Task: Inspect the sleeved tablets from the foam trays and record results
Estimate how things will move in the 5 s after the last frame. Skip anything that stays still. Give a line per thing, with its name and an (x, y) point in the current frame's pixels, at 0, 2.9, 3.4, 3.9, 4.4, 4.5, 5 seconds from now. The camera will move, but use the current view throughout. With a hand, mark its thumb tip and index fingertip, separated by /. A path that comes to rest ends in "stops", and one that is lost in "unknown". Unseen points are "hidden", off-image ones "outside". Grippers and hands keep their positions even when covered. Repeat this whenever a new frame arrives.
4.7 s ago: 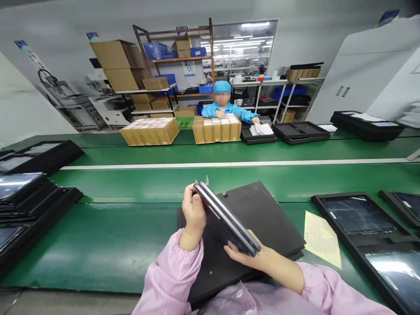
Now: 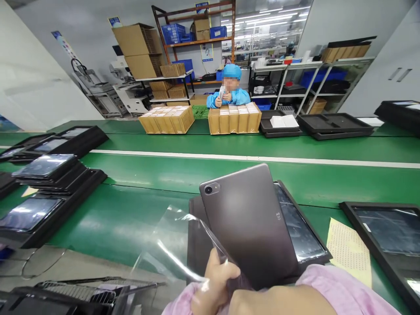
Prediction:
grey tablet in clear sleeve: (248, 227) (220, 230) (220, 234) (218, 211) (216, 210) (219, 221) (221, 235)
black foam tray lid: (197, 241) (250, 232) (259, 238) (254, 213) (250, 217) (251, 228) (241, 218)
left hand: (237, 272)/(234, 248) (205, 205)/(202, 209) (205, 241)/(196, 240) (198, 213)/(182, 209) (195, 215)/(182, 204) (198, 225)/(188, 214) (199, 238)/(190, 224)

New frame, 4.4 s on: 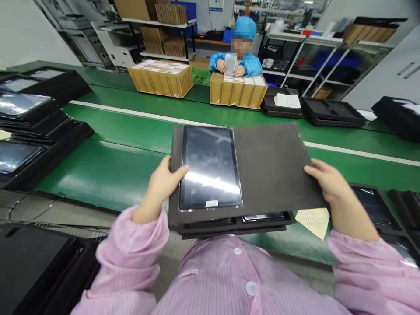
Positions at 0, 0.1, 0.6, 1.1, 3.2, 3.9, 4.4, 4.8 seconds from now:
grey tablet in clear sleeve: (209, 167) (210, 179) (210, 193) (207, 185) (238, 198) (252, 196) (276, 196) (278, 195)
black foam tray lid: (243, 171) (241, 183) (233, 174) stops
left hand: (188, 168)/(176, 159) (191, 179)/(180, 170) (188, 194)/(181, 183) (190, 195)/(186, 189) (214, 192)/(213, 189) (220, 176)/(220, 182) (249, 175)/(253, 183) (254, 175)/(256, 183)
right hand: (302, 168)/(299, 162) (291, 176)/(289, 171) (229, 162)/(226, 158) (213, 205)/(216, 215) (245, 187)/(241, 181) (284, 162)/(260, 148) (305, 152)/(285, 137) (312, 154)/(288, 137)

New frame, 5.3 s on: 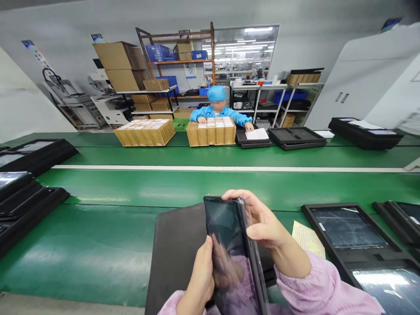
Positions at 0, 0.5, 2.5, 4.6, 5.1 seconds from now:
grey tablet in clear sleeve: (234, 254) (231, 251) (229, 239) (240, 237) (254, 182)
black foam tray lid: (184, 254) (184, 254) (184, 254) (209, 243) (227, 175)
left hand: (213, 233)/(222, 243) (210, 235)/(218, 242) (196, 228)/(201, 230) unknown
right hand: (249, 238)/(230, 199) (252, 243)/(230, 199) (259, 233)/(247, 218) (256, 229)/(259, 227) (265, 185)/(265, 181)

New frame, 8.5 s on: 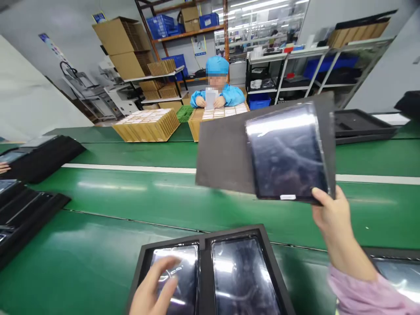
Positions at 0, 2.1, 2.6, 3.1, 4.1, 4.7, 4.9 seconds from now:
grey tablet in clear sleeve: (287, 153) (205, 207) (253, 171) stops
black foam tray lid: (262, 151) (247, 171) (253, 172) stops
left hand: (177, 277)/(177, 263) (176, 223)/(181, 220) unknown
right hand: (310, 188)/(319, 185) (232, 202)/(231, 205) (235, 182)/(235, 185) (280, 259)/(282, 251) outside (185, 299)/(188, 279) outside

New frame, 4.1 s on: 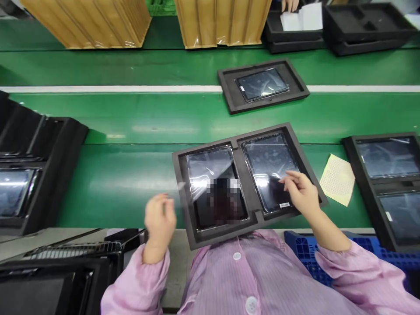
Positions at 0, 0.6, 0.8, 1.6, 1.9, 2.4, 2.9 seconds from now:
two-slot black foam tray: (245, 182) (245, 182) (245, 182) (238, 175) (237, 180) stops
left hand: (171, 202)/(172, 205) (203, 230)/(208, 226) (202, 230)/(209, 228) (262, 196)/(262, 183) (269, 205)/(271, 192) (268, 202)/(271, 191) (257, 184)/(254, 187)
right hand: (285, 180)/(284, 175) (222, 178)/(219, 169) (220, 245)/(216, 251) (318, 183)/(312, 175) (316, 181)/(307, 174) (272, 135)/(270, 131) (318, 188)/(311, 195)

